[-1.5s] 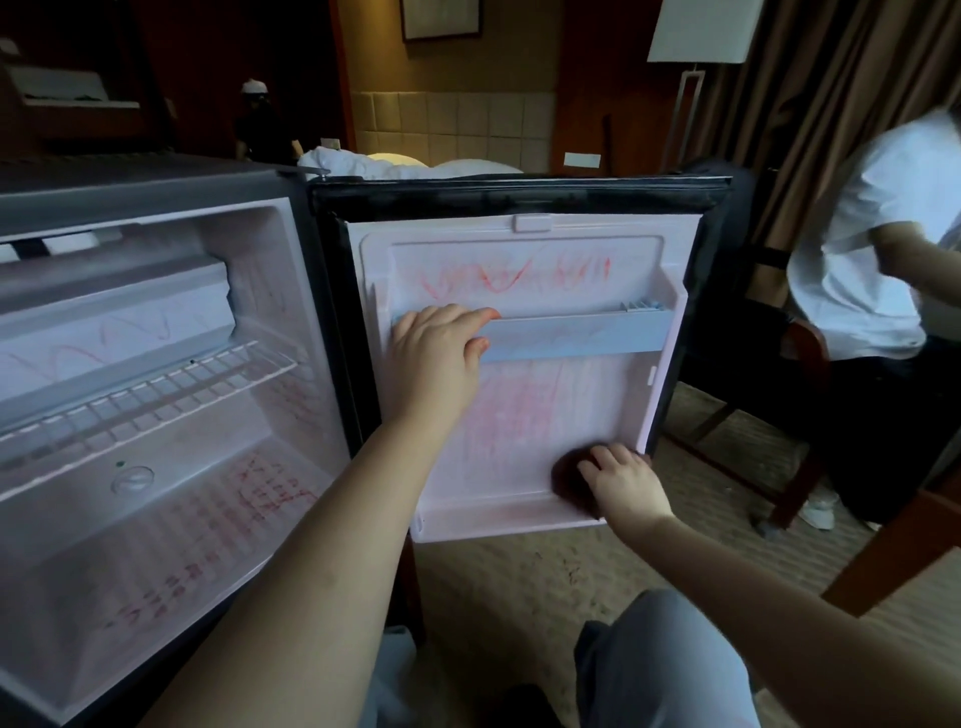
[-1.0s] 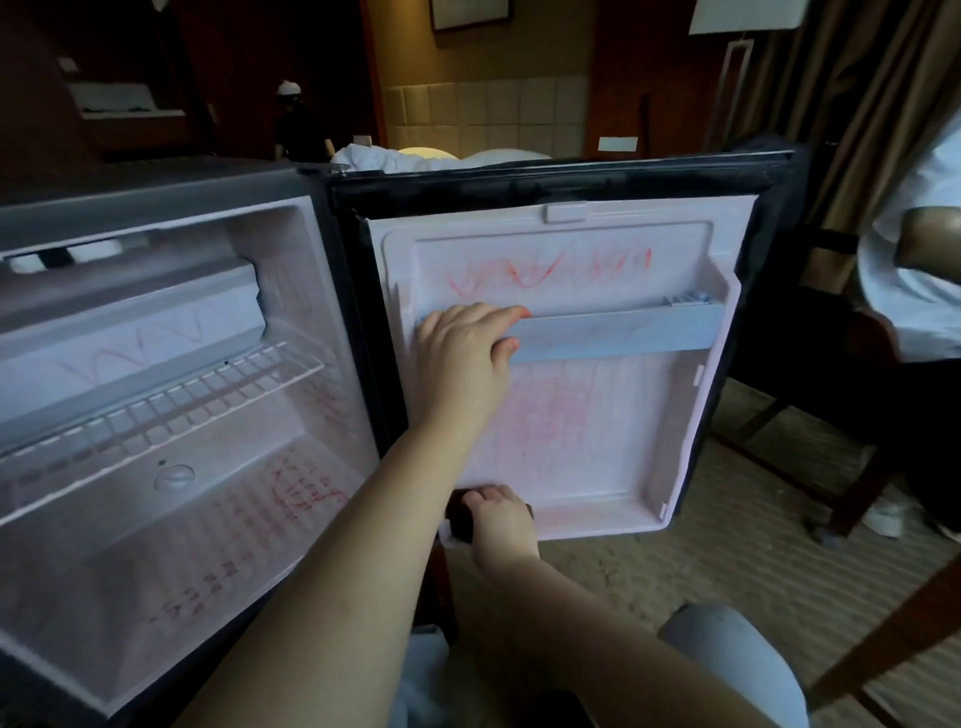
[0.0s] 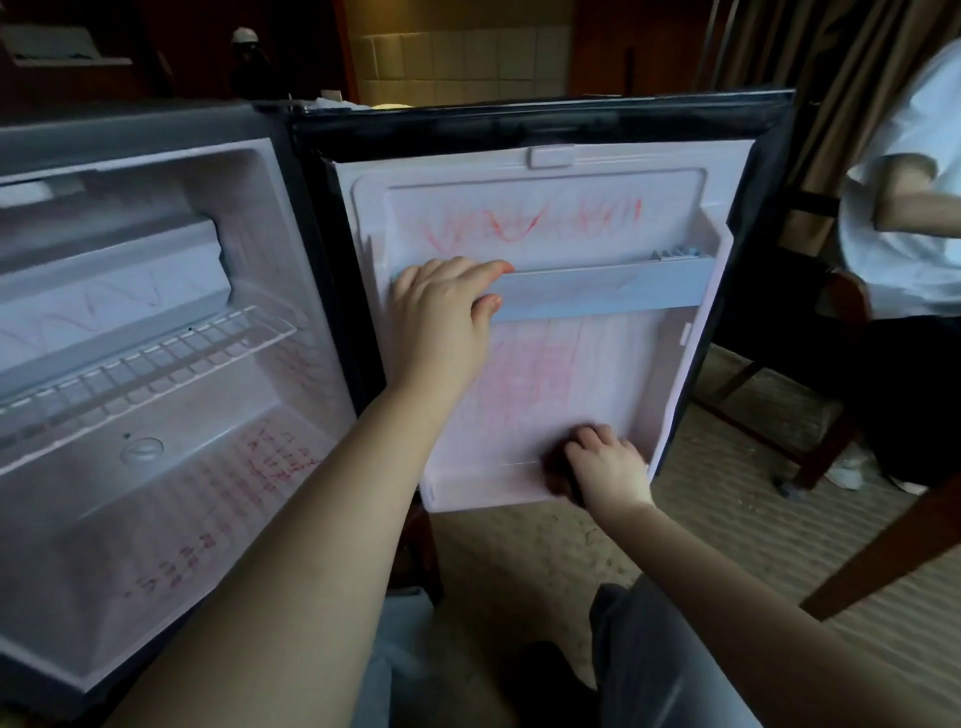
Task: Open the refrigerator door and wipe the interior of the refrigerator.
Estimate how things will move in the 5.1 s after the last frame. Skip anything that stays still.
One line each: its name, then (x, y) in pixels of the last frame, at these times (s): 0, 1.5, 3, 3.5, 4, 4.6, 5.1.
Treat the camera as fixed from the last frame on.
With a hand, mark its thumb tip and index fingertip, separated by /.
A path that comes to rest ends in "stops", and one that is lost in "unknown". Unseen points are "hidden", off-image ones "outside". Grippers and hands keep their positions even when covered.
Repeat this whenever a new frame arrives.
dark brown cloth: (565, 467) (574, 488) (613, 481) (592, 458) (579, 498) (593, 481) (614, 507)
right hand: (579, 478)/(577, 458) (595, 522)/(592, 484) (623, 510)/(614, 467) (611, 501)/(596, 465) (597, 533)/(582, 505) (615, 541)/(600, 491) (635, 568)/(617, 529)

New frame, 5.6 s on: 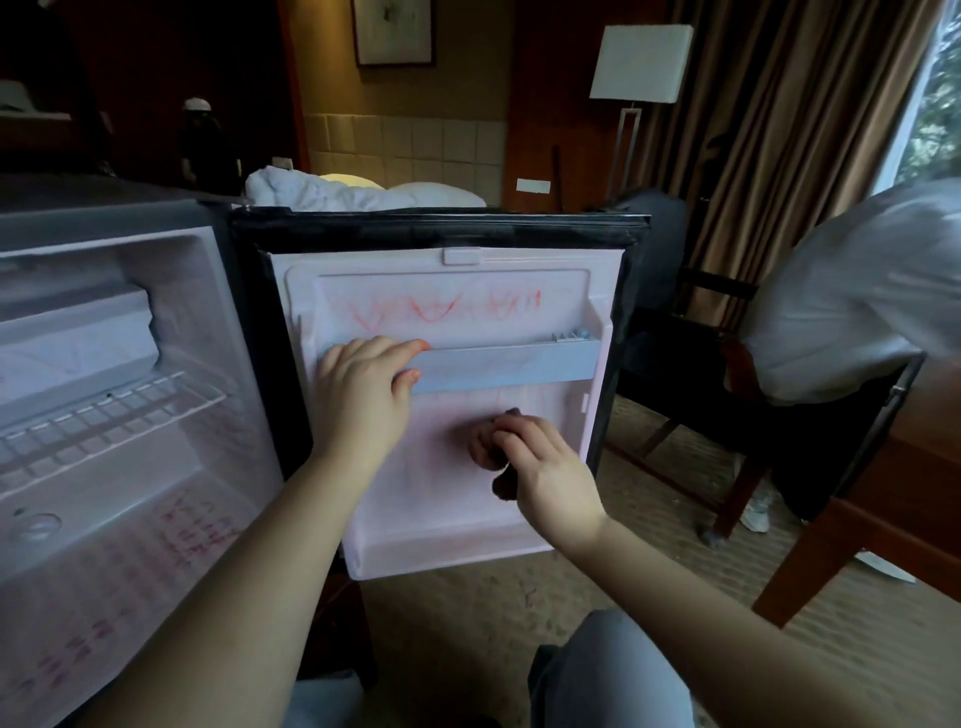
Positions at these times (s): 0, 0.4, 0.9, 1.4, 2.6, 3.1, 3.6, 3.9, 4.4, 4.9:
dark brown cloth: (497, 452) (588, 370) (464, 409) (516, 339) (538, 318) (430, 319) (559, 330) (377, 319) (416, 332) (340, 337)
mini refrigerator door: (447, 395) (452, 402) (455, 399) (464, 403) (472, 423) (463, 410) (463, 410) (467, 416) (470, 406) (463, 392)
left hand: (408, 374)/(418, 346) (406, 378)/(417, 351) (388, 395)/(420, 346) (398, 382)/(413, 354) (465, 406)/(485, 376) (356, 386)/(373, 362) (349, 399)/(374, 362) (344, 407)/(369, 365) (306, 329)/(274, 324) (323, 329)/(290, 355)
right hand: (507, 484)/(497, 440) (615, 369)/(615, 337) (483, 410)/(471, 386) (549, 366)/(523, 332) (556, 323)/(533, 316) (446, 328)/(427, 309) (582, 326)/(567, 307) (392, 333)/(382, 311) (434, 339)/(414, 315) (356, 355)/(329, 310)

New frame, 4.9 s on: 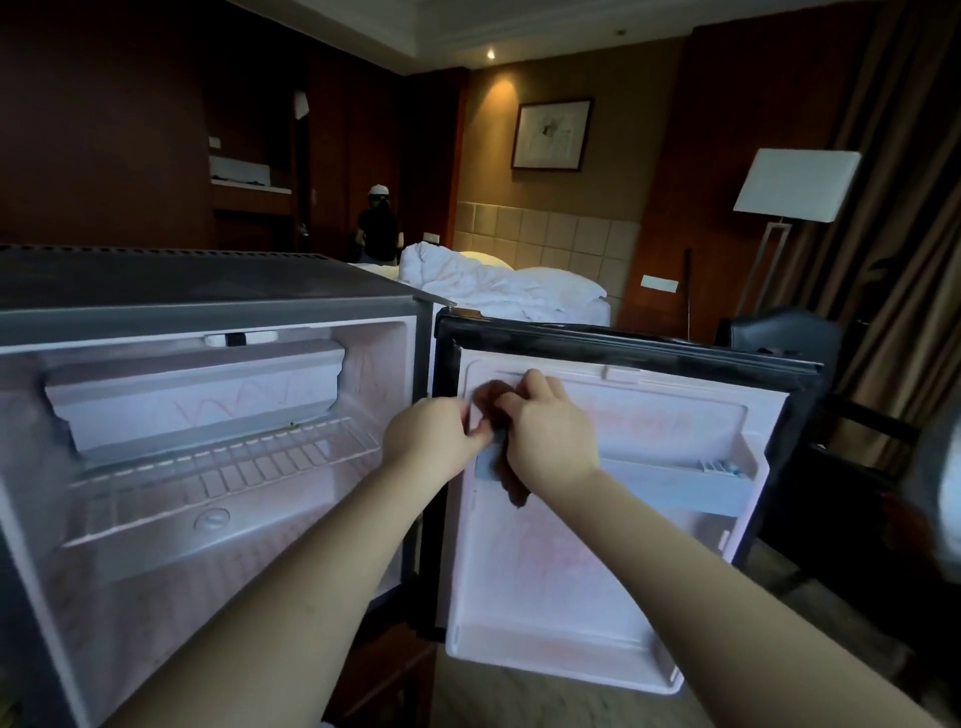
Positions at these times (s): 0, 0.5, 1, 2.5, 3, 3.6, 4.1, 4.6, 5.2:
dark brown cloth: (497, 425) (518, 405) (531, 411) (513, 413) (496, 395) (703, 432) (494, 418) (689, 458) (746, 446)
mini refrigerator door: (604, 503) (603, 499) (604, 502) (600, 501) (595, 505) (590, 504) (591, 508) (586, 514) (582, 515)
left hand: (486, 415)/(458, 434) (483, 417)/(458, 435) (483, 416)/(459, 434) (488, 420)/(454, 443) (486, 416)/(456, 442) (481, 414)/(459, 454) (486, 416)/(468, 440) (479, 419)/(459, 449) (479, 419)/(463, 446)
right hand: (508, 444)/(493, 399) (535, 443)/(516, 401) (538, 407)/(516, 373) (532, 427)/(513, 383) (518, 410)/(505, 370) (732, 437)/(704, 399) (494, 416)/(485, 389) (711, 460)/(686, 424) (790, 439)/(780, 405)

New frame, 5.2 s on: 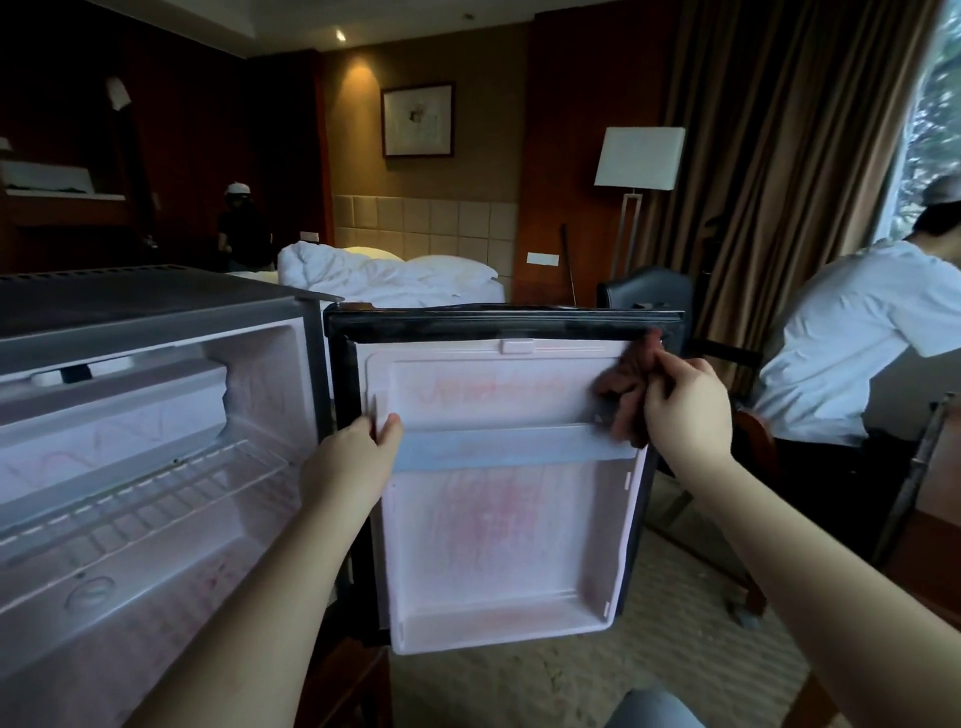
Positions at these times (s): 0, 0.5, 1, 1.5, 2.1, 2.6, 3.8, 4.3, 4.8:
dark brown cloth: (629, 389) (634, 432) (629, 399) (649, 415) (490, 338) (515, 348) (360, 409) (384, 432) (328, 625)
mini refrigerator door: (503, 482) (509, 474) (517, 465) (522, 462) (529, 463) (525, 469) (462, 463) stops
left hand: (389, 412)/(377, 442) (393, 409)/(381, 445) (396, 409)/(382, 450) (392, 407)/(383, 445) (389, 408)/(381, 440) (394, 407)/(380, 435) (191, 525)/(190, 545) (116, 592)/(123, 599) outside
right hand: (661, 376)/(650, 348) (657, 408)/(647, 391) (653, 378)/(636, 350) (666, 388)/(644, 371) (512, 334)/(490, 302) (540, 332)/(522, 304) (385, 407)/(344, 390) (402, 411)/(374, 406) (338, 609)/(312, 595)

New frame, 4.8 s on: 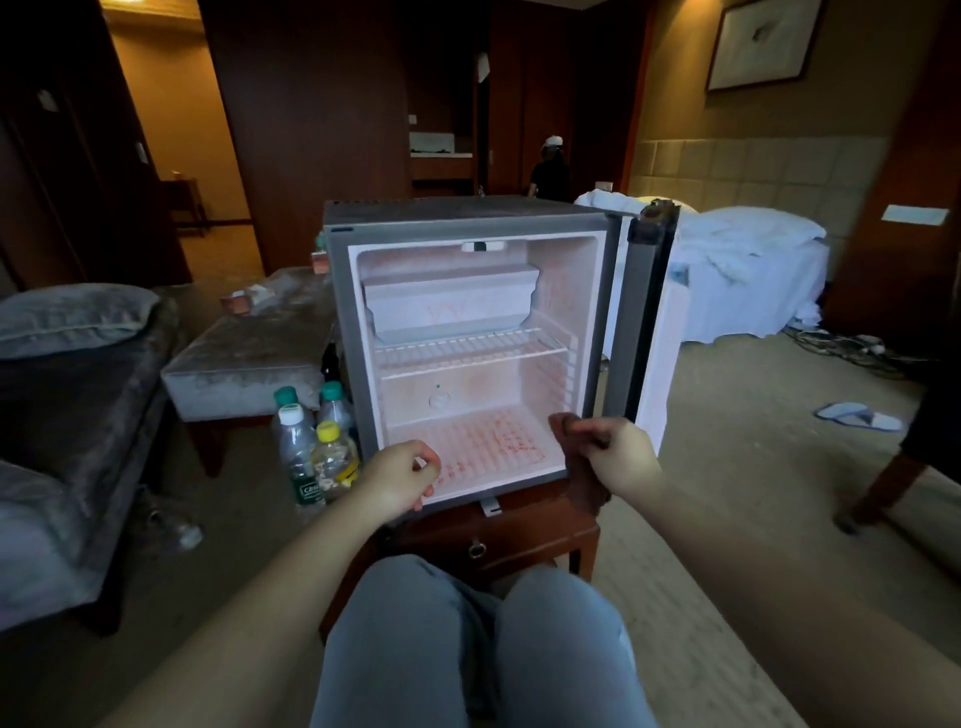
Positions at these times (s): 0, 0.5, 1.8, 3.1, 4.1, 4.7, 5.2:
dark brown cloth: (577, 452) (566, 465) (497, 408) (507, 410) (397, 437) (417, 510) (528, 449)
left hand: (434, 464)/(438, 469) (420, 492)/(424, 495) (480, 448)/(480, 454) (470, 443)/(468, 448) (442, 489)/(437, 500) (411, 529)/(401, 540) (442, 496)/(439, 505)
right hand: (586, 444)/(570, 429) (572, 461)/(570, 437) (502, 409)/(496, 402) (509, 401)/(503, 394) (400, 428)/(388, 425) (424, 494)/(407, 494) (540, 447)/(529, 431)

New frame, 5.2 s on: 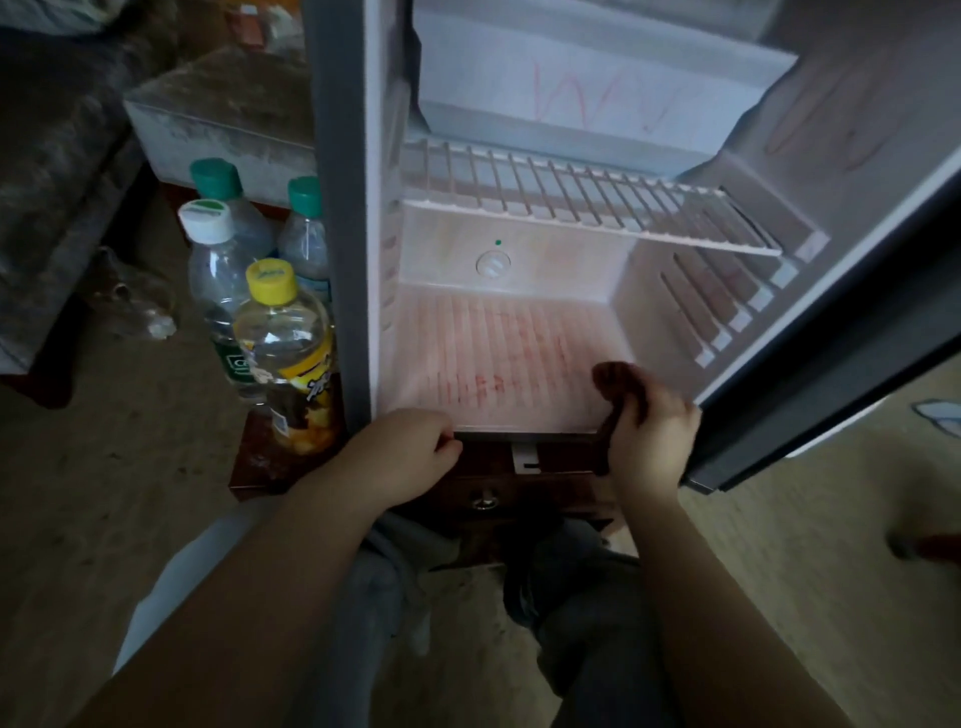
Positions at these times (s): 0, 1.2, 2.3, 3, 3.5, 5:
dark brown cloth: (616, 396) (547, 475) (548, 443) (588, 373) (544, 378) (563, 322)
left hand: (461, 438)/(452, 446) (520, 465)/(517, 459) (507, 370)/(511, 367) (539, 359)/(539, 353) (489, 357)/(493, 347) (494, 339)/(496, 329)
right hand: (637, 401)/(627, 369) (550, 471)/(569, 467) (615, 459)/(606, 458) (686, 299)/(666, 279) (621, 368)/(620, 355) (549, 331)/(558, 307)

